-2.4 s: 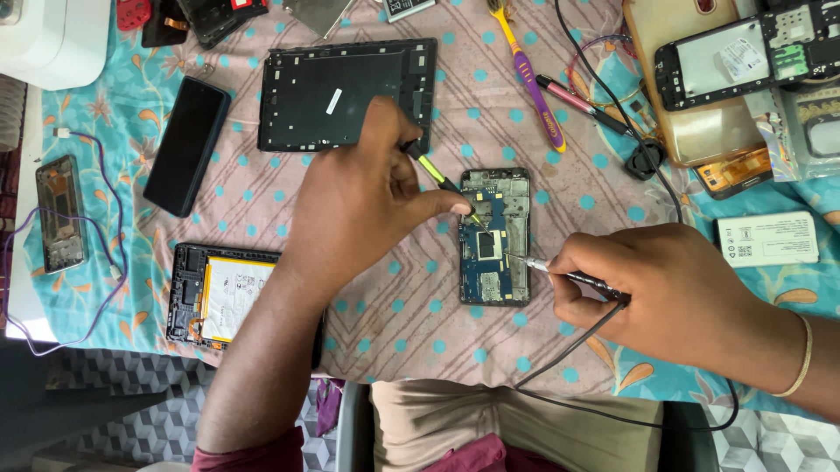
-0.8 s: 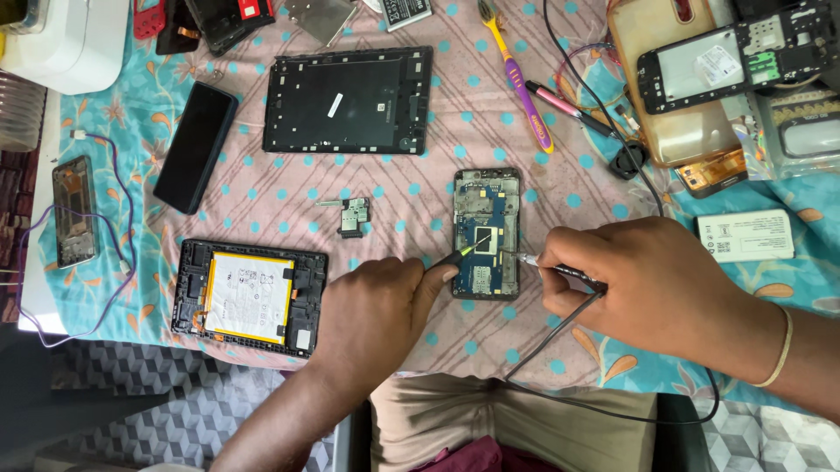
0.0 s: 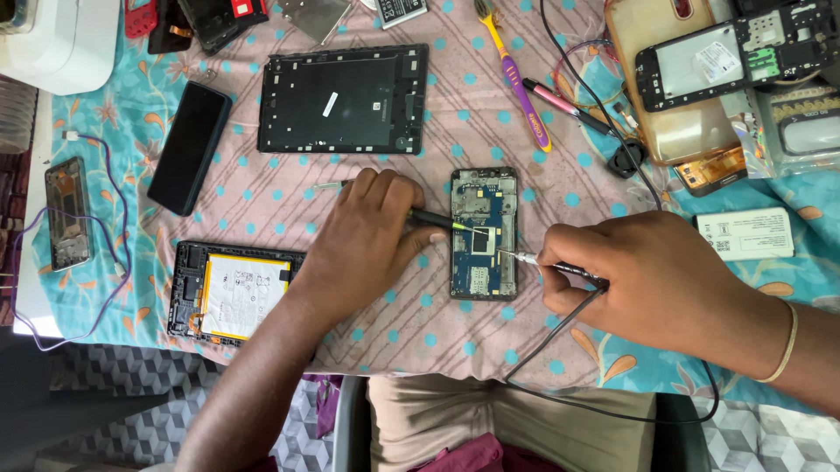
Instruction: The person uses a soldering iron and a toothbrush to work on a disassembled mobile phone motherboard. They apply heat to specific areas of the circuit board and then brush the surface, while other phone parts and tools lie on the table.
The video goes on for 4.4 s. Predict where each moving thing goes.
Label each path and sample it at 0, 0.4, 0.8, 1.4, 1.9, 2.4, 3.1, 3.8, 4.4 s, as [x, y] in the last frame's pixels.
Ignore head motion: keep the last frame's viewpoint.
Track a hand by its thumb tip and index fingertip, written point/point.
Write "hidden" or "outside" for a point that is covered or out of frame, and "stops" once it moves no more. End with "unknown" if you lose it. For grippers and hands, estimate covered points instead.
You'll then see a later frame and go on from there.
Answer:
corded soldering iron: [567, 269] [571, 268] [574, 268] [570, 271] [573, 270] [585, 272] [587, 273] [630, 198] [631, 183]
black and green screwdriver: [425, 216] [430, 218] [433, 224] [428, 208] [423, 188] hidden hidden hidden hidden
left hand: [441, 238]/[413, 203] [452, 260]/[439, 202] [447, 235]/[443, 220] [484, 251]/[512, 225] [463, 187]/[474, 164] [468, 283]/[484, 171] [463, 303]/[479, 152] [469, 304]/[466, 141] [474, 307]/[470, 144]
right hand: [549, 286]/[560, 263] [550, 286]/[562, 262] [555, 284]/[566, 263] [555, 298]/[565, 269] [560, 299]/[568, 269] [580, 289]/[584, 267] [581, 289]/[583, 270] [611, 211]/[615, 191] [605, 194]/[612, 178]

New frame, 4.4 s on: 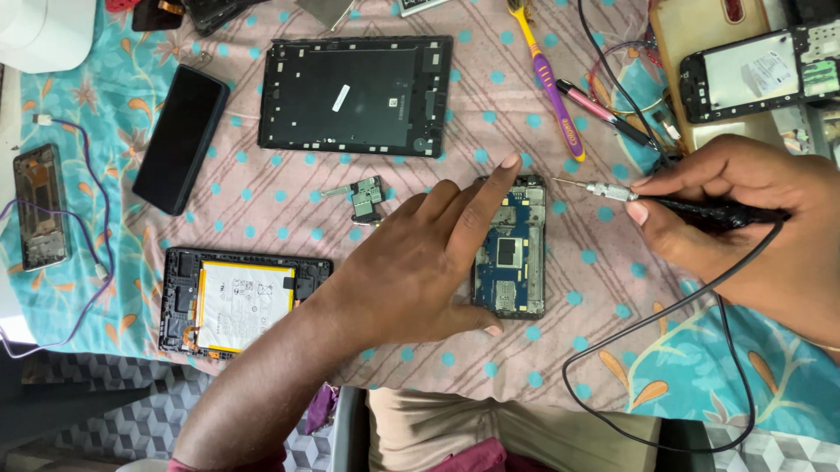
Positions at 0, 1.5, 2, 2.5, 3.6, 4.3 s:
corded soldering iron: [672, 205] [697, 172] [744, 158] [770, 143] [735, 175] [741, 198]
black and green screwdriver: hidden [339, 219] [403, 211] [438, 211] [344, 234] [408, 269]
blue phone motherboard: [504, 253] [455, 266] hidden hidden [513, 271] [513, 271]
left hand: [490, 330]/[500, 157] [448, 330]/[475, 189] [455, 312]/[513, 189] [485, 337]/[555, 184] [430, 223]/[382, 167] [482, 267]/[425, 144]
right hand: [641, 214]/[649, 196] [657, 176]/[671, 159] [700, 155]/[722, 140] [727, 137]/[754, 124] [702, 175]/[724, 156] [717, 200]/[724, 186]

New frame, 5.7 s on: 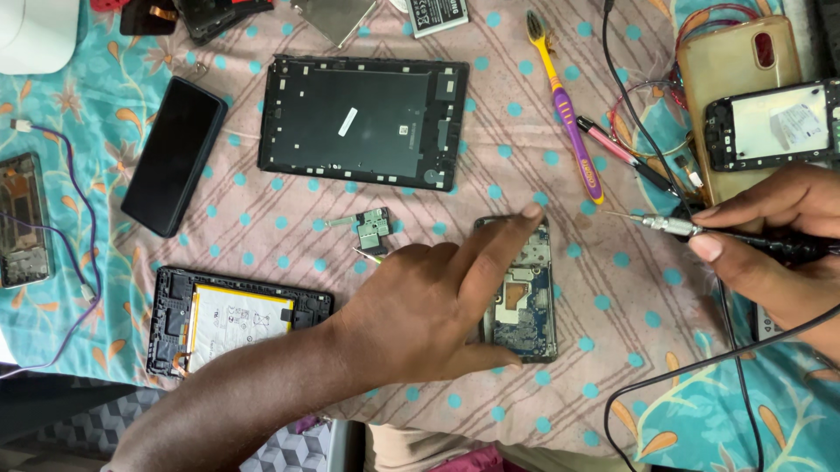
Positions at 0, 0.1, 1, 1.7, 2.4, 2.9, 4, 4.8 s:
corded soldering iron: [738, 237] [732, 244] [656, 305] [637, 314] [629, 314] stops
black and green screwdriver: [382, 262] [381, 263] [450, 268] [472, 263] [489, 258] stops
left hand: [506, 373]/[520, 211] [505, 372]/[518, 209] [482, 313]/[479, 248] [486, 293]/[506, 265] [514, 290]/[527, 250] [519, 288]/[528, 248] stops
right hand: [700, 243]/[714, 221] [696, 251]/[711, 227] [640, 324]/[635, 294] [627, 331]/[618, 304] [620, 333]/[614, 306] stops

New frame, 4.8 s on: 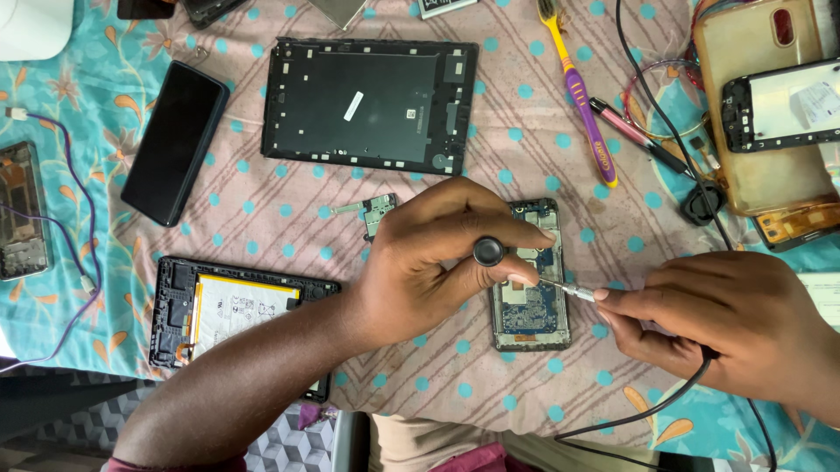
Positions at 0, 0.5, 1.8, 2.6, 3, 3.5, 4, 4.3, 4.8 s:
black and green screwdriver: [500, 250] hidden [528, 212] stops
left hand: [528, 279]/[540, 241] [554, 297]/[549, 248] [523, 282]/[536, 167] [524, 278]/[542, 158] stops

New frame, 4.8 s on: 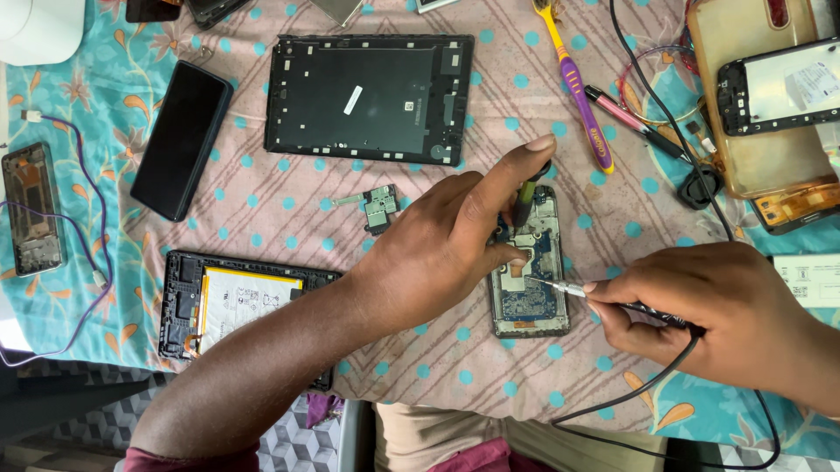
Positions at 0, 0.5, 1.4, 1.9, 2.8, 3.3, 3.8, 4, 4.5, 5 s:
corded soldering iron: [617, 300] [620, 297] [620, 304] [621, 304] [620, 312] [611, 330] [606, 329] [603, 332] [601, 336] [592, 338]
left hand: [520, 265]/[537, 142] [521, 263]/[534, 146] [519, 262]/[533, 144] [517, 264]/[532, 147] [519, 263]/[532, 144] [522, 260]/[521, 143] [522, 260]/[518, 149] [519, 262]/[523, 145] [520, 261]/[517, 147] [518, 262]/[525, 138]
right hand: [610, 322]/[607, 295] [617, 311]/[612, 292] [614, 329]/[611, 302] [614, 327]/[618, 303] [614, 334]/[613, 310] [612, 343]/[613, 325] [617, 345]/[613, 324] [602, 344]/[611, 328] [605, 357]/[600, 325] [611, 362]/[597, 333]

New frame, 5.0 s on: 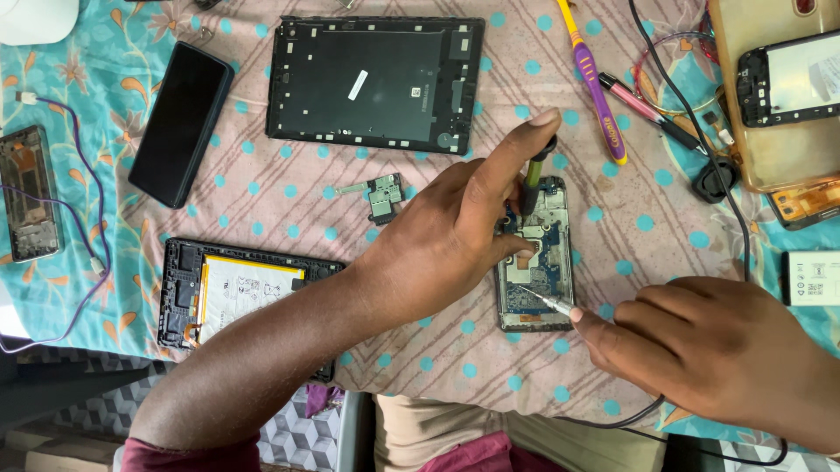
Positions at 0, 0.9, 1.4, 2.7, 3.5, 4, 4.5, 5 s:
corded soldering iron: [600, 333] [599, 333] [598, 335] [624, 304] [636, 294] [631, 287] stops
right hand: [618, 358]/[605, 329] [629, 357]/[603, 329] [624, 357]/[599, 332] [621, 317]/[624, 302] [627, 307]/[626, 289] [628, 294]/[629, 279] [630, 310]/[629, 291] [633, 294]/[629, 282]

